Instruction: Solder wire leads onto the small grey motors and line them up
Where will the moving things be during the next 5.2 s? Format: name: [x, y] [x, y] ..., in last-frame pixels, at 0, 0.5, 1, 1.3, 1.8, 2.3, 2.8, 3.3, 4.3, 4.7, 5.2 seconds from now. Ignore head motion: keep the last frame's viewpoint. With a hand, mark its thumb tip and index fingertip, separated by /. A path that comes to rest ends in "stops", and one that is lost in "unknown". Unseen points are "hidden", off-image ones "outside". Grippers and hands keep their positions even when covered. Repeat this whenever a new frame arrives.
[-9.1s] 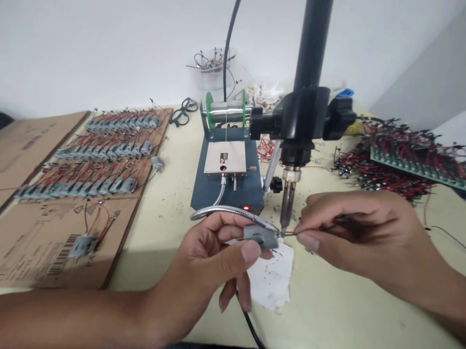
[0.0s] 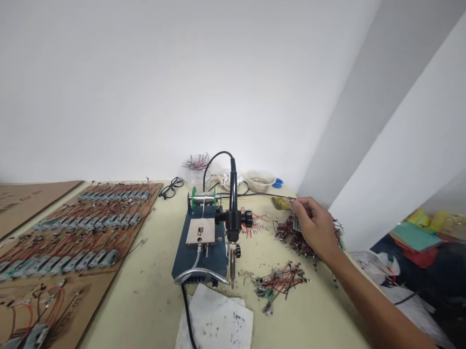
small grey motor: hidden hidden hidden [224, 323] [221, 342] [226, 311] [222, 301] [222, 300] [222, 291] stops
red and black wire lead: [293, 206] [291, 207] [271, 236] [264, 261] [259, 273] [259, 272] [256, 279] [255, 284] [252, 276] stops
right hand: [294, 200]/[294, 206] [289, 204]/[289, 209] [260, 235]/[261, 242] [246, 262]/[250, 274] [243, 278]/[247, 289] [243, 275]/[247, 288] [240, 286]/[246, 298] [239, 288]/[244, 301] [239, 279]/[244, 289] stops

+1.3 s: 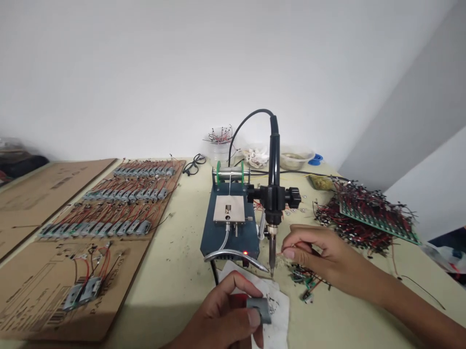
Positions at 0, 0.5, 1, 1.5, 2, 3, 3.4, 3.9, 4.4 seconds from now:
small grey motor: [258, 310] [257, 331] [261, 298] [255, 286] [255, 285] [256, 277] stops
red and black wire lead: [304, 249] [298, 261] [299, 261] [296, 269] [295, 274] [294, 265] [295, 268] stops
left hand: [264, 310]/[253, 304] [263, 292]/[253, 311] [262, 289]/[257, 290] [260, 285]/[255, 286] [260, 280]/[256, 289] [255, 270]/[258, 283] [260, 274]/[257, 286] [262, 278]/[252, 289] [261, 274]/[251, 286]
right hand: [282, 248]/[285, 260] [278, 264]/[282, 275] [279, 261]/[282, 274] [276, 274]/[283, 287] [275, 276]/[280, 288] [276, 267]/[282, 278] [277, 267]/[282, 277] [277, 269]/[282, 279] [277, 272]/[281, 280]

